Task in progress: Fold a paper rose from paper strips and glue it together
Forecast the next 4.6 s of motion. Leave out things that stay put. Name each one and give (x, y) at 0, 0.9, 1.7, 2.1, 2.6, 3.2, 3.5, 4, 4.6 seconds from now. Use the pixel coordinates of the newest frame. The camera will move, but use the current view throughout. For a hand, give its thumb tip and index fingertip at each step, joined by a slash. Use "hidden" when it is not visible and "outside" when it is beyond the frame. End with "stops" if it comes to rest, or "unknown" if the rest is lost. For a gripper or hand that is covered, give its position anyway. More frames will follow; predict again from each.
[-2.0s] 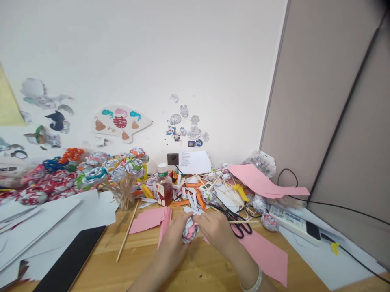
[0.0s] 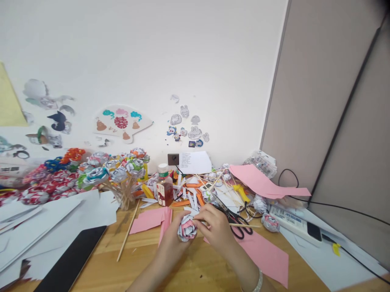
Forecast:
pink and white paper rose: (188, 228) (188, 230) (188, 229) (189, 232) (191, 231) (192, 235) stops
thin wooden stick: (229, 225) (232, 227) (228, 222) (225, 224) (225, 218) (224, 216) (225, 216) (228, 219) (230, 220)
left hand: (192, 231)/(193, 215) (190, 235)/(193, 215) (187, 234)/(191, 214) (190, 236)/(196, 219) (194, 237)/(195, 217) (195, 238)/(203, 226) (195, 240)/(204, 228) (198, 239)/(203, 232) (197, 239)/(202, 232)
right hand: (194, 219)/(193, 222) (195, 219)/(194, 224) (197, 220)/(193, 221) (195, 221)/(195, 218) (206, 208)/(199, 210) (191, 228)/(194, 230) (191, 230)/(194, 226) (193, 227)/(195, 231) (194, 226)/(195, 230)

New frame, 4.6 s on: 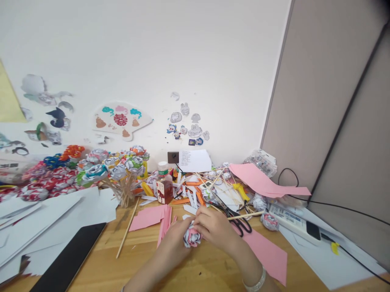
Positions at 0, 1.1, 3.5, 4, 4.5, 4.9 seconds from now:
pink and white paper rose: (193, 234) (192, 234) (186, 227) stops
left hand: (196, 237)/(201, 230) (195, 237)/(201, 229) (187, 233)/(191, 220) (191, 232)/(197, 219) (188, 231)/(195, 214) (187, 232)/(194, 214)
right hand: (194, 223)/(195, 228) (192, 223)/(195, 227) (192, 228)/(185, 217) (195, 223)/(192, 225) stops

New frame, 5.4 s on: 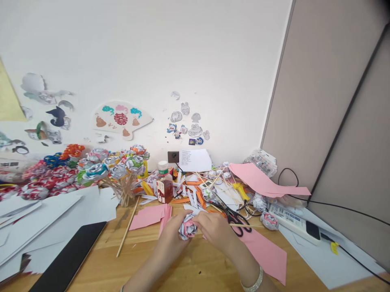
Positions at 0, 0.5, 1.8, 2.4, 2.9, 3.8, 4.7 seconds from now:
pink and white paper rose: (188, 227) (188, 228) (186, 225) (184, 219) (187, 223) (186, 227) (188, 229)
left hand: (187, 233)/(194, 215) (187, 233)/(196, 216) (185, 229)/(191, 212) (190, 226)/(186, 206) (191, 233)/(189, 209) (192, 229)/(189, 215) (189, 232)/(192, 218)
right hand: (195, 222)/(194, 225) (194, 222)/(194, 225) (196, 221)/(190, 220) (198, 215)/(194, 213) (196, 215)/(194, 219) (195, 218)/(195, 223) (193, 221)/(192, 226)

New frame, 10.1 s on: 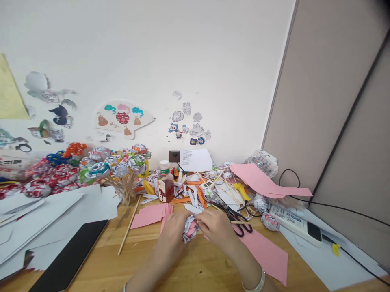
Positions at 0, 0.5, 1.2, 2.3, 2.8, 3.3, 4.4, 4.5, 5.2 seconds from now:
pink and white paper rose: (190, 229) (189, 226) (190, 228) (190, 229) (190, 229) (186, 220) stops
left hand: (187, 229)/(194, 219) (190, 230)/(193, 215) (190, 230)/(194, 219) (189, 230)/(194, 220) (189, 231)/(194, 223) (192, 230)/(187, 208) stops
right hand: (197, 218)/(195, 223) (197, 221)/(195, 226) (197, 221)/(194, 224) (195, 219)/(196, 224) (196, 220)/(195, 227) (200, 212)/(197, 212) (202, 213)/(194, 212) (203, 212)/(196, 210) (198, 214)/(192, 212)

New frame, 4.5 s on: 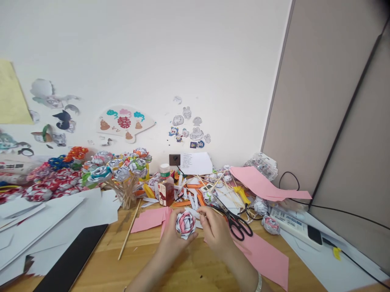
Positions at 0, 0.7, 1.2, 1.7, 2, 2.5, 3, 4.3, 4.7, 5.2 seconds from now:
thin wooden stick: (223, 227) (229, 233) (231, 234) (230, 239) (230, 242) (231, 239) (230, 243) (228, 238) stops
right hand: (204, 215)/(196, 213) (199, 217)/(192, 216) (197, 218)/(193, 219) (200, 219)/(191, 216) (199, 219)/(193, 224) (198, 219)/(193, 227) (198, 219)/(192, 221) stops

